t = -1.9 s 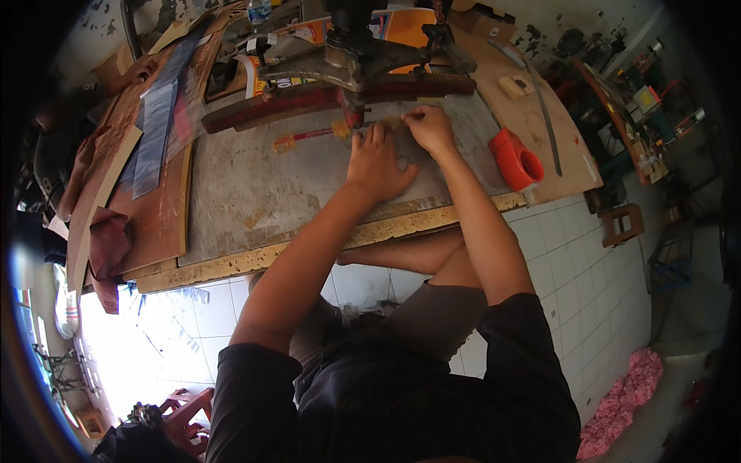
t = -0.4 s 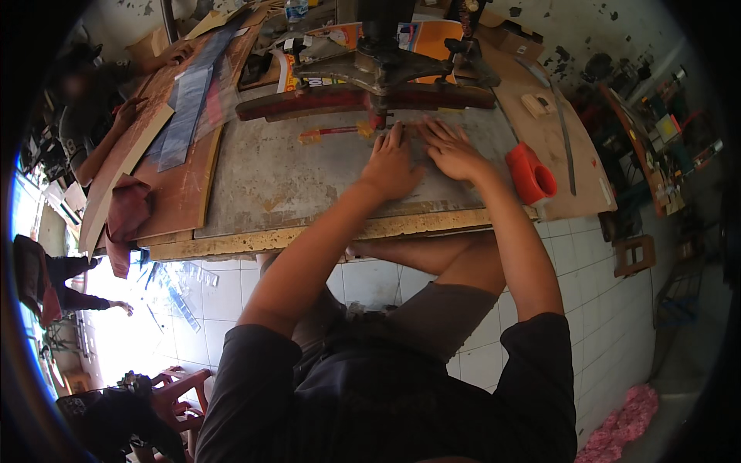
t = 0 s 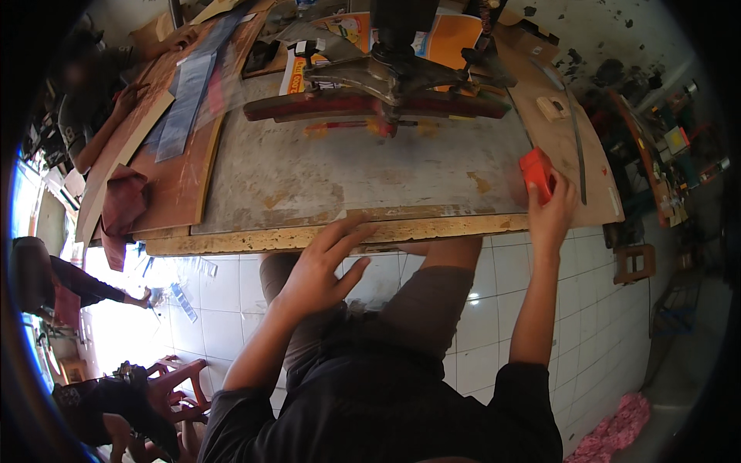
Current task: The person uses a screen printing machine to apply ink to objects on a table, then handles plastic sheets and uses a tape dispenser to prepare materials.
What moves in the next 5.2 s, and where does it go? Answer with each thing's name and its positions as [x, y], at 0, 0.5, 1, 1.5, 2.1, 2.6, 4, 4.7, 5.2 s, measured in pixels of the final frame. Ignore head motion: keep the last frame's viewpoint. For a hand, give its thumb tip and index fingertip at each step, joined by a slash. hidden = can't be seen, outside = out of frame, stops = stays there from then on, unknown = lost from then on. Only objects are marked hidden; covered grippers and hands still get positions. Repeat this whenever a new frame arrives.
red tape dispenser: [537, 174] [540, 175] [378, 266] [368, 267] [385, 241] [414, 207] [537, 170] stops
small piece of clear tape: hidden hidden hidden hidden [334, 202] [378, 246] [382, 191] [350, 152] [341, 117]
left hand: [363, 260]/[372, 225] [289, 257]/[292, 240] [309, 244]/[317, 211] [333, 244]/[339, 240] [324, 194]/[322, 199] [357, 257]/[364, 244] [337, 163]/[321, 128] [334, 160]/[316, 131] [330, 160]/[313, 131]
right hand: [532, 181]/[548, 171] [533, 191]/[551, 184] [388, 305]/[407, 276] [381, 313]/[397, 280] [403, 281]/[413, 249] [428, 217]/[443, 208] [380, 185]/[385, 184] [348, 147]/[353, 148] [338, 120]/[346, 122]

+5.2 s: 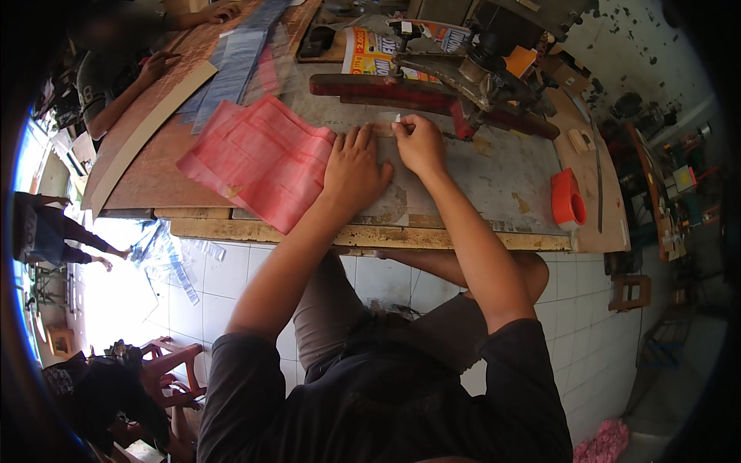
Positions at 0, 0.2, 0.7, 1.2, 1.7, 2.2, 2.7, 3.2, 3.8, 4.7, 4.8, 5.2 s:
small piece of clear tape: [397, 120] [390, 118] [384, 127] hidden hidden hidden hidden hidden hidden hidden hidden hidden
left hand: [385, 162]/[371, 130] [381, 162]/[370, 128] [385, 161]/[376, 127] [374, 160]/[369, 131] [352, 203]/[348, 180] [346, 204]/[339, 184] [346, 204]/[340, 184] [354, 205]/[348, 183] stops
right hand: [394, 124]/[400, 126] [391, 125]/[398, 127] [392, 130]/[403, 131] [377, 147]/[376, 117] [424, 228]/[424, 193] [436, 227]/[444, 209] [436, 225]/[443, 210] [435, 225]/[443, 211] [422, 173]/[441, 137] [421, 184]/[432, 140] [423, 173]/[436, 133] [388, 170]/[398, 130]

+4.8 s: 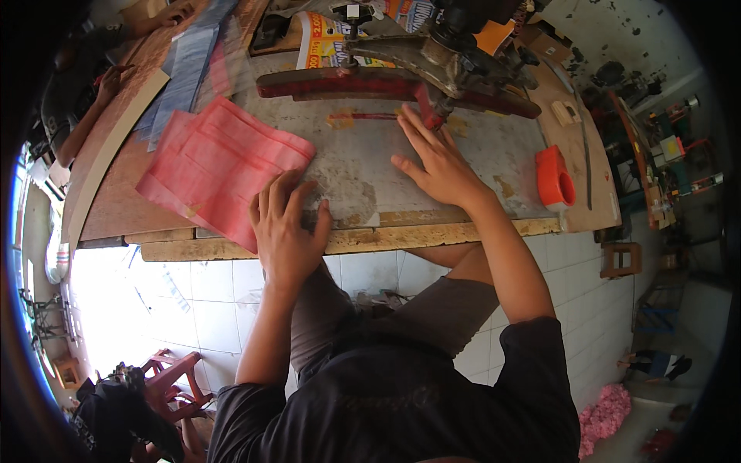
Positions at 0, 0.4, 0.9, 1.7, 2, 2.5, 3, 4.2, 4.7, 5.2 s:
left hand: [321, 206]/[309, 185] [321, 207]/[310, 186] [318, 207]/[311, 187] [314, 205]/[303, 190] [315, 206]/[305, 190] [372, 189]/[352, 148] [389, 151]/[365, 117] [389, 142]/[382, 113] [395, 144]/[390, 116] [383, 138]/[368, 114]
right hand: [392, 164]/[404, 118] [353, 165]/[361, 118] [350, 181]/[363, 136] [440, 210]/[441, 197] [440, 209]/[442, 197] [438, 207]/[442, 196] [437, 209]/[441, 197] [428, 141]/[437, 119] [419, 139]/[422, 123] [423, 139]/[428, 122]

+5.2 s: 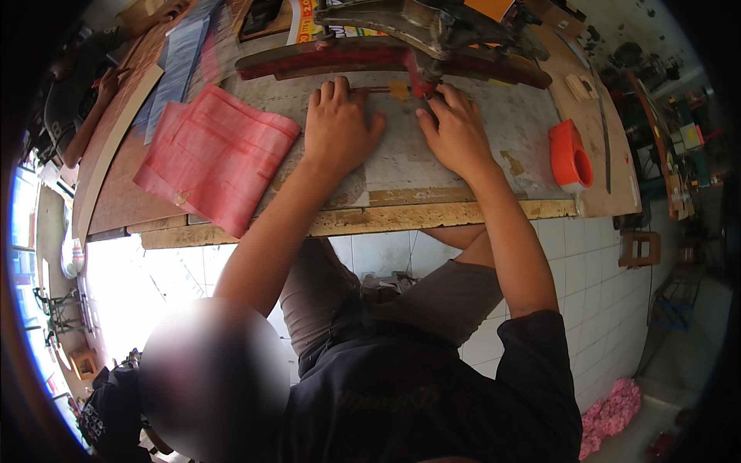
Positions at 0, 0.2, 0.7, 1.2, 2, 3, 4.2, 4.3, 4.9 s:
narrow red plastic strip: hidden hidden hidden hidden hidden outside [374, 120] [375, 116] [354, 99]
left hand: [378, 113]/[363, 88] [375, 113]/[356, 91] [381, 117]/[365, 91] [355, 111]/[335, 95] [317, 156]/[303, 134] [330, 0]/[327, 4] [357, 116]/[357, 112] [359, 115]/[360, 111] [369, 152]/[357, 113]
right hand: [422, 113]/[429, 94] [424, 114]/[430, 92] [422, 117]/[432, 92] [424, 117]/[433, 94] [427, 154]/[434, 124] [420, 198]/[429, 182] [396, 181]/[405, 145] [392, 178]/[401, 141] [383, 144]/[377, 106]

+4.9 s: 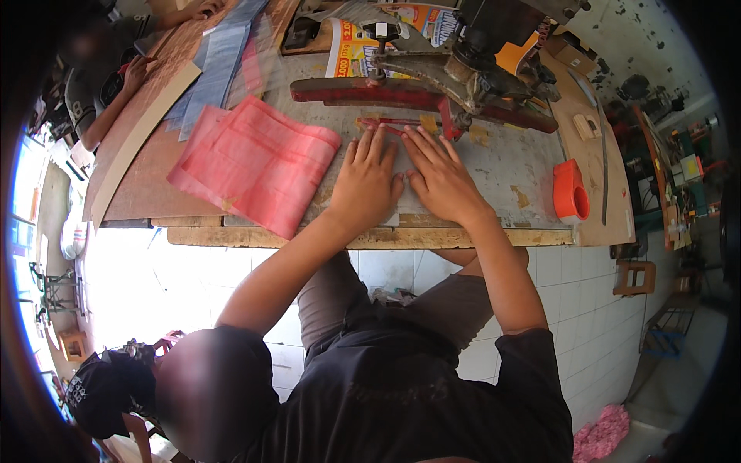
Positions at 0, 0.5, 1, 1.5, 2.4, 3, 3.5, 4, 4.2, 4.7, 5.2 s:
folded pink plastic sheet: [256, 163] [256, 163] [256, 163] [256, 163] [256, 163] [256, 163] [243, 161] [223, 161] [236, 165] [129, 148] [172, 141]
narrow red plastic strip: [389, 127] [393, 125] [393, 123] [393, 123] [392, 124] [388, 134] [405, 178] stops
right hand: [410, 171]/[408, 136] [410, 176]/[413, 142] [409, 168]/[416, 135] [409, 166]/[414, 134] [407, 165]/[412, 135] [403, 165]/[409, 134] [432, 192]/[434, 178] stops

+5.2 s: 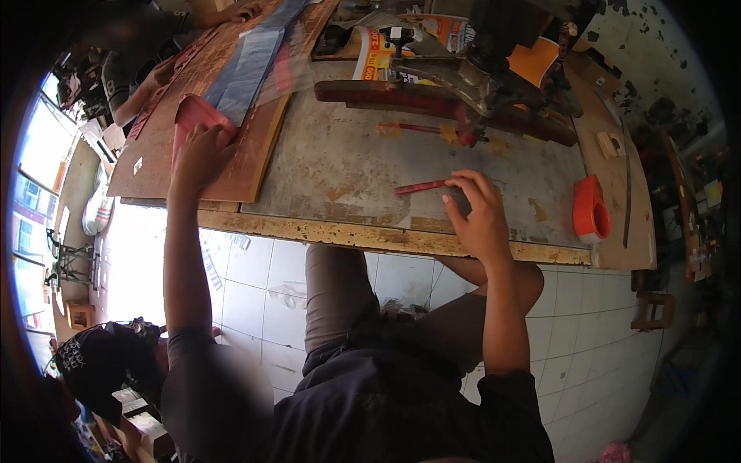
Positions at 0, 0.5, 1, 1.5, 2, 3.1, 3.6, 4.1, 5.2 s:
left hand: [235, 145]/[227, 128] [384, 135]/[380, 120] [389, 130]/[385, 117] [416, 135]/[420, 125] [406, 128]/[414, 123] [416, 123]/[423, 114] [419, 123]/[429, 116] [420, 128]/[431, 125] [444, 102]/[443, 107]
right hand: [448, 198]/[452, 186] [452, 191]/[455, 182] [451, 189]/[455, 179] [445, 188]/[453, 175] [444, 189]/[452, 180] [470, 157]/[466, 143] [472, 145]/[461, 126] [468, 144]/[458, 128] [423, 227]/[432, 195]

